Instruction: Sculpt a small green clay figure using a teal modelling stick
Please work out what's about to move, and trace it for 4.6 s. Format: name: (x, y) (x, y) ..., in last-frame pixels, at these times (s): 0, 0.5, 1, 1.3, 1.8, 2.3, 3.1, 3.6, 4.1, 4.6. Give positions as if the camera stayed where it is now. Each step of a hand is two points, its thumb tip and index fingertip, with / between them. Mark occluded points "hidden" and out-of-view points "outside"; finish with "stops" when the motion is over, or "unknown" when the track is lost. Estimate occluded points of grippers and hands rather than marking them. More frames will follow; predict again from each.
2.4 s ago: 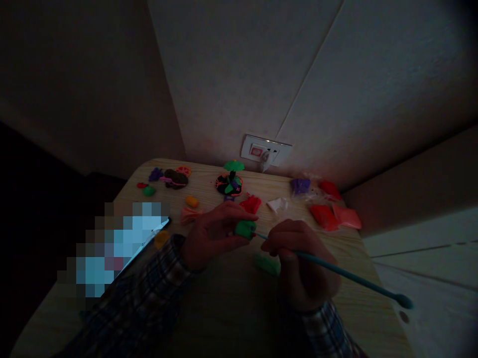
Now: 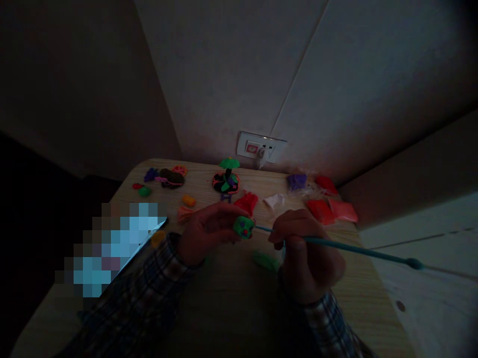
teal modelling stick: (336, 245) (334, 246) (332, 249) (357, 237) (340, 233) (333, 237) (325, 242) (325, 243) (314, 280) (336, 243)
right hand: (291, 238)/(267, 243) (290, 238)/(266, 243) (289, 239)/(264, 244) (317, 231)/(287, 240) (306, 227)/(280, 237) (299, 229)/(271, 236) (291, 235)/(266, 240) (288, 237)/(263, 242) (270, 249)/(251, 252) (297, 235)/(269, 241)

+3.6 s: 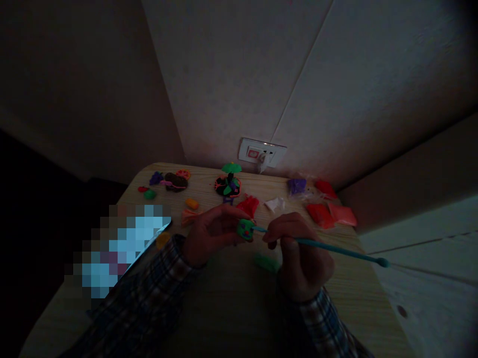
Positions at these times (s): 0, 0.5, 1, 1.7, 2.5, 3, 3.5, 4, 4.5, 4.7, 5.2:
teal modelling stick: (320, 245) (309, 279) (329, 245) (320, 248) (340, 243) (319, 247) (319, 247) (318, 248) (309, 276) (326, 273) (322, 253)
left hand: (248, 240)/(244, 221) (248, 240)/(245, 221) (244, 239)/(242, 220) (247, 239)/(244, 221) (247, 244)/(245, 223) (250, 246)/(252, 224) (248, 246)/(252, 221) (250, 245)/(254, 223) (253, 248)/(257, 227) (252, 247)/(255, 226) (251, 247)/(252, 225)
right hand: (286, 239)/(263, 243) (269, 250)/(252, 253) (294, 237)/(269, 243) (284, 239)/(262, 242) (303, 233)/(274, 235) (285, 238)/(262, 241) (285, 239)/(262, 243) (283, 240)/(261, 245) (272, 255)/(253, 261) (284, 254)/(259, 255) (281, 242)/(260, 242)

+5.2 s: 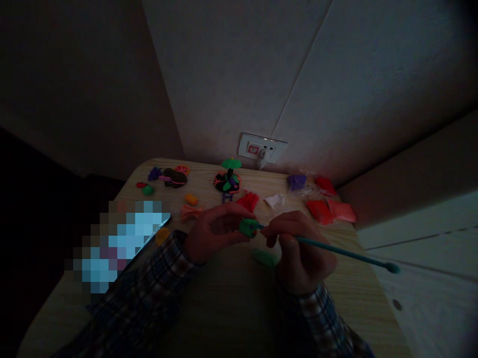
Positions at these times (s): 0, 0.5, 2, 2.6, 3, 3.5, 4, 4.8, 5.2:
teal modelling stick: (325, 247) (319, 250) (304, 290) (328, 241) (326, 249) (331, 257) (325, 239) (316, 208) (298, 206)
left hand: (252, 241)/(252, 220) (252, 240)/(253, 220) (252, 240)/(252, 221) (250, 236)/(248, 215) (251, 237)/(249, 215) (251, 237)/(249, 216) (250, 237)/(248, 216) (246, 235)/(243, 213) (243, 233)/(240, 209)
right hand: (283, 236)/(261, 236) (272, 238)/(256, 238) (261, 249)/(248, 243) (297, 234)/(273, 236) (287, 239)/(266, 243) (287, 241)/(264, 241) (291, 234)/(267, 240) (300, 205)/(288, 208) (295, 201)/(278, 203)

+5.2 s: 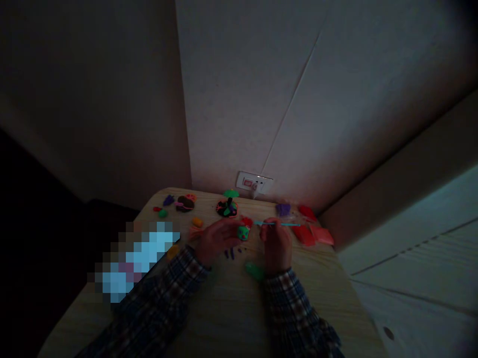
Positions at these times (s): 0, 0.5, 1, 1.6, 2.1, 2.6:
small green clay figure: (243, 233) (243, 230) (242, 229) (239, 230) (236, 227) (241, 226)
left hand: (242, 243)/(239, 226) (242, 237)/(240, 223) (241, 237)/(239, 223) (242, 238)/(240, 224) (238, 234)/(232, 220) (240, 231)/(238, 221)

